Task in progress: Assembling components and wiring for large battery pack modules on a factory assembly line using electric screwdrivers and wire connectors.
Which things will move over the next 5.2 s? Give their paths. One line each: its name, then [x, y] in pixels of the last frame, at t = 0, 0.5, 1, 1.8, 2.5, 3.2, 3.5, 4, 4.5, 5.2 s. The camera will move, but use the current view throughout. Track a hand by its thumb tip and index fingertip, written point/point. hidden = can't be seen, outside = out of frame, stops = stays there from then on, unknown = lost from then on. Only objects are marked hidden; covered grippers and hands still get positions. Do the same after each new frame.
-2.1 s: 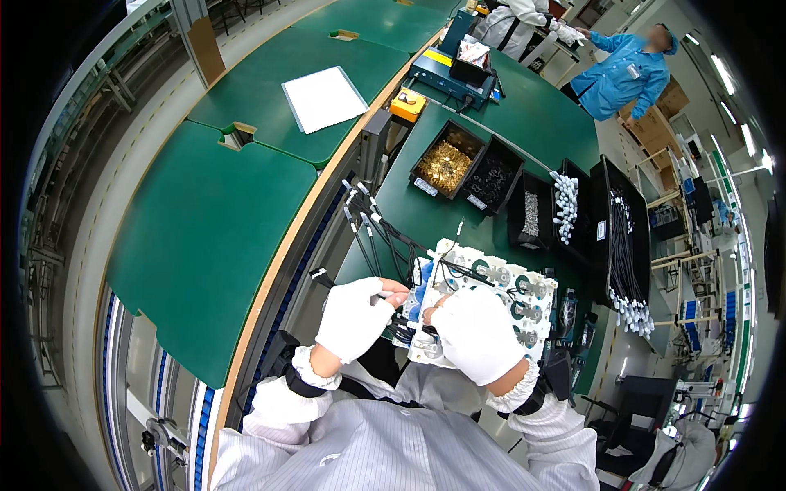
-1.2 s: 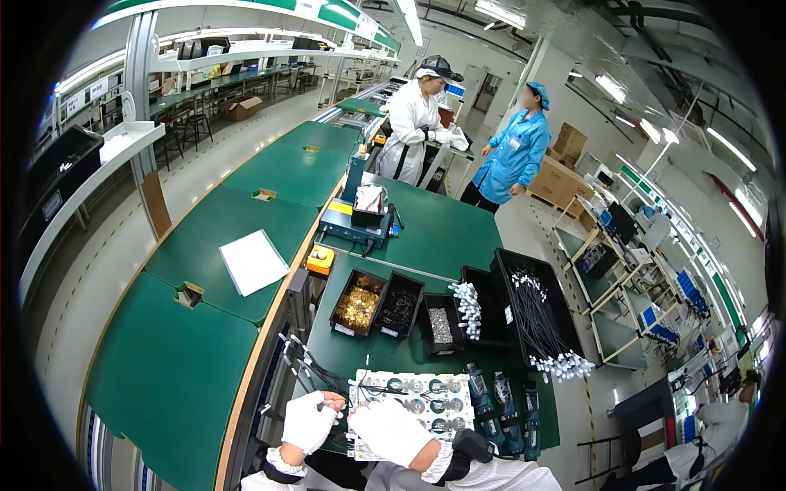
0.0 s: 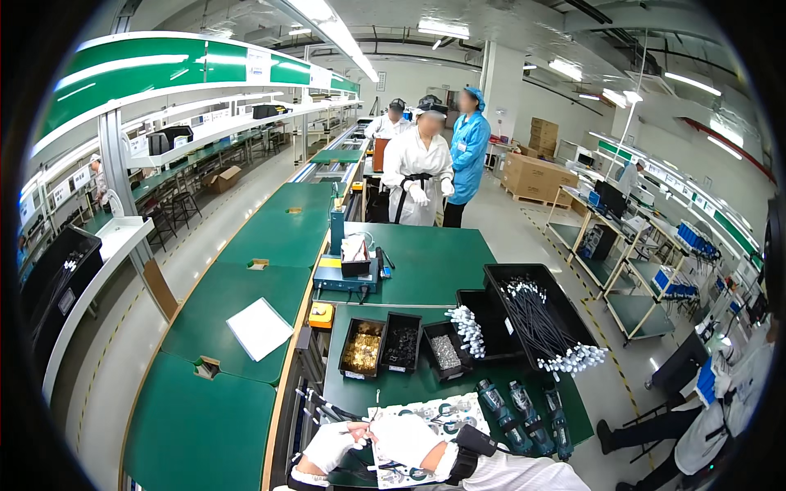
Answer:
black cable with white connector: [367, 431] [365, 437] [363, 439] [366, 441] [385, 427] [377, 427] [378, 425] [362, 434] [363, 429] [368, 429]
left hand: [362, 433]/[368, 427] [362, 438]/[365, 435] [365, 442]/[362, 437] [360, 442]/[362, 442] [374, 441]/[381, 425] [385, 432]/[380, 428] [383, 435]/[378, 425] [349, 429]/[352, 430] [356, 425]/[358, 423] [367, 435]/[366, 421]
right hand: [373, 438]/[380, 435] [370, 443]/[377, 442] [364, 444]/[375, 443] [378, 446]/[365, 436] [397, 428]/[399, 423] [386, 430]/[385, 422] [389, 419]/[387, 418] [386, 441]/[385, 438] [388, 441]/[380, 437] [371, 440]/[383, 436]

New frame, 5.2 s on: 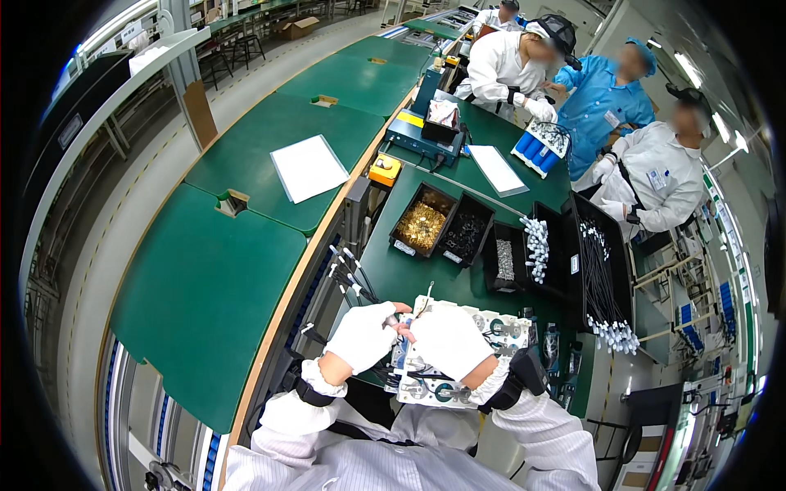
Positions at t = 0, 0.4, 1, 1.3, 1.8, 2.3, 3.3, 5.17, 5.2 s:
black cable with white connector: [403, 319] [403, 318] [403, 320] [402, 318] [402, 319] [400, 318] [407, 321] [408, 298] [408, 299]
left hand: [400, 327]/[403, 309] [398, 323]/[404, 310] [402, 324]/[403, 312] [401, 323]/[403, 312] [399, 323]/[406, 313] [400, 324]/[402, 310] [390, 330]/[404, 328] [404, 299]/[407, 299] [404, 300]/[407, 301]
right hand: [404, 334]/[416, 334] [404, 333]/[416, 334] [406, 336]/[416, 334] [407, 335]/[414, 334] [400, 333]/[405, 330] [409, 341]/[418, 342] [416, 314]/[419, 309] [424, 305]/[423, 294] [423, 307]/[422, 296]

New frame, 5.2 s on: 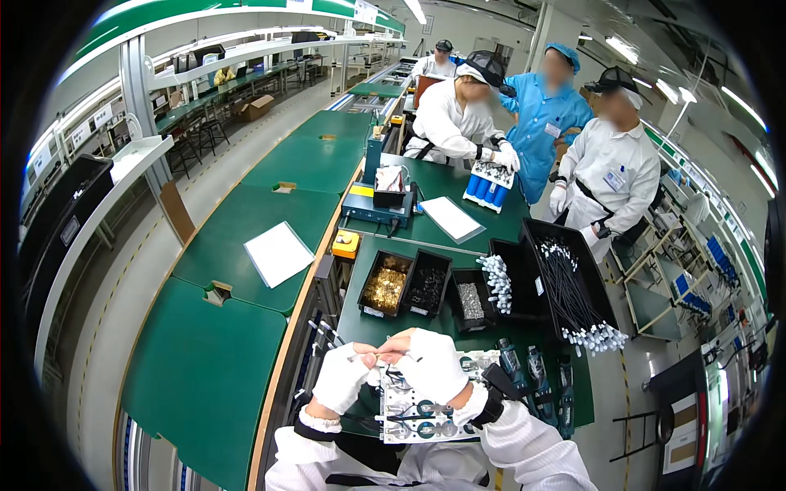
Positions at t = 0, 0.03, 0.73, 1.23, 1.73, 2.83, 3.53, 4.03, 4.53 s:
black cable with white connector: [375, 354] [375, 355] [388, 353] [384, 350] [382, 348] [383, 352] [378, 378] [375, 374] [370, 377]
left hand: [372, 355]/[377, 354] [372, 356]/[378, 356] [393, 355]/[384, 347] [390, 352]/[387, 348] [388, 352]/[386, 350] [389, 355]/[382, 355] [380, 379]/[379, 375] stops
right hand: [386, 356]/[384, 348] [386, 358]/[384, 349] [409, 341]/[406, 334] [396, 346]/[394, 340] [392, 348]/[390, 341] [390, 348]/[387, 342] [394, 377]/[394, 370] [395, 376]/[396, 371] [385, 372]/[389, 368]

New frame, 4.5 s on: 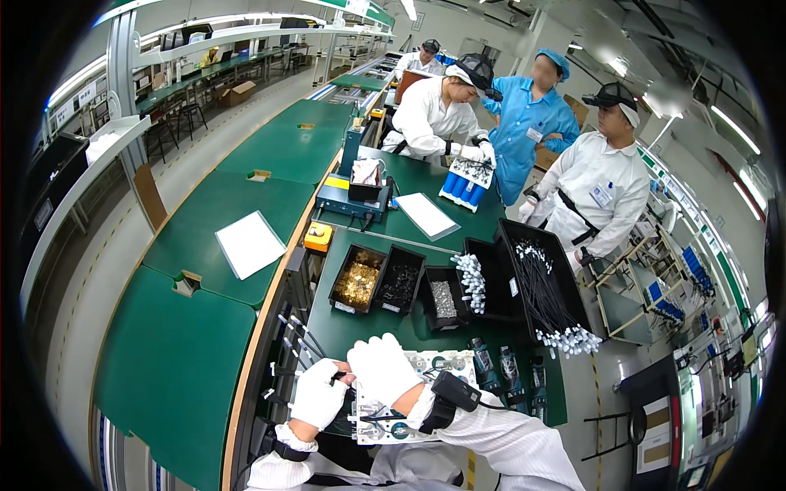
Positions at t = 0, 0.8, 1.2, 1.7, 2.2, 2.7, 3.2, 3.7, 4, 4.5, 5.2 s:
teal and black electric screwdriver: [538, 387] [539, 393] [591, 404] [463, 297] [412, 301] [444, 340] [432, 344] [452, 380] [440, 380] [454, 425] [566, 390]
left hand: [351, 376]/[349, 369] [371, 394]/[367, 369] [379, 396]/[374, 367] [382, 393]/[375, 366] [384, 395]/[374, 370] [401, 421]/[383, 386] [386, 423]/[374, 392] [344, 423]/[357, 417] [342, 424]/[355, 418] [347, 423]/[355, 418] [351, 287]/[351, 273]
right hand: [357, 369]/[361, 365] [533, 413]/[547, 399] [597, 403]/[579, 405] [476, 329]/[420, 314] [392, 345]/[367, 327] [427, 399]/[389, 349] [437, 392]/[389, 354] [428, 436]/[393, 391] [402, 438]/[383, 394] [429, 469]/[394, 433] [560, 416]/[581, 408]

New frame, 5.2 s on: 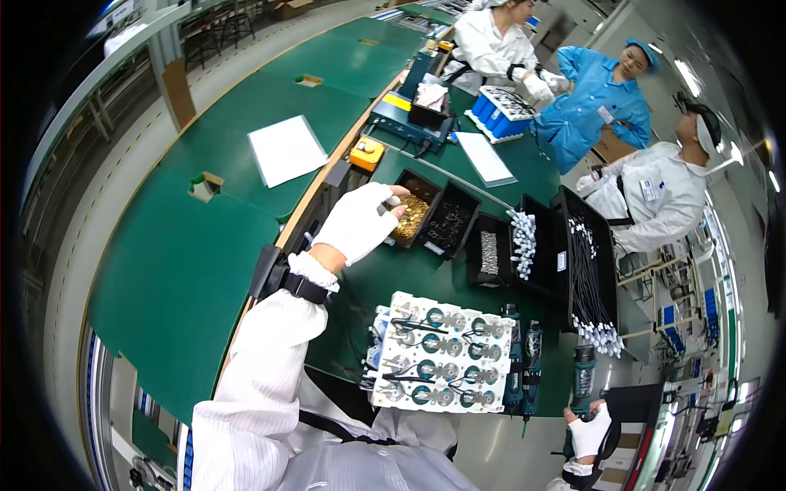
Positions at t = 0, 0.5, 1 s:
teal and black electric screwdriver: [582, 390] [567, 392] [553, 393]
left hand: [407, 217]/[408, 202] [443, 237]/[437, 236] [450, 232]/[446, 229]
right hand: [568, 415]/[588, 414] [534, 346]/[532, 348] [468, 264]/[466, 266]

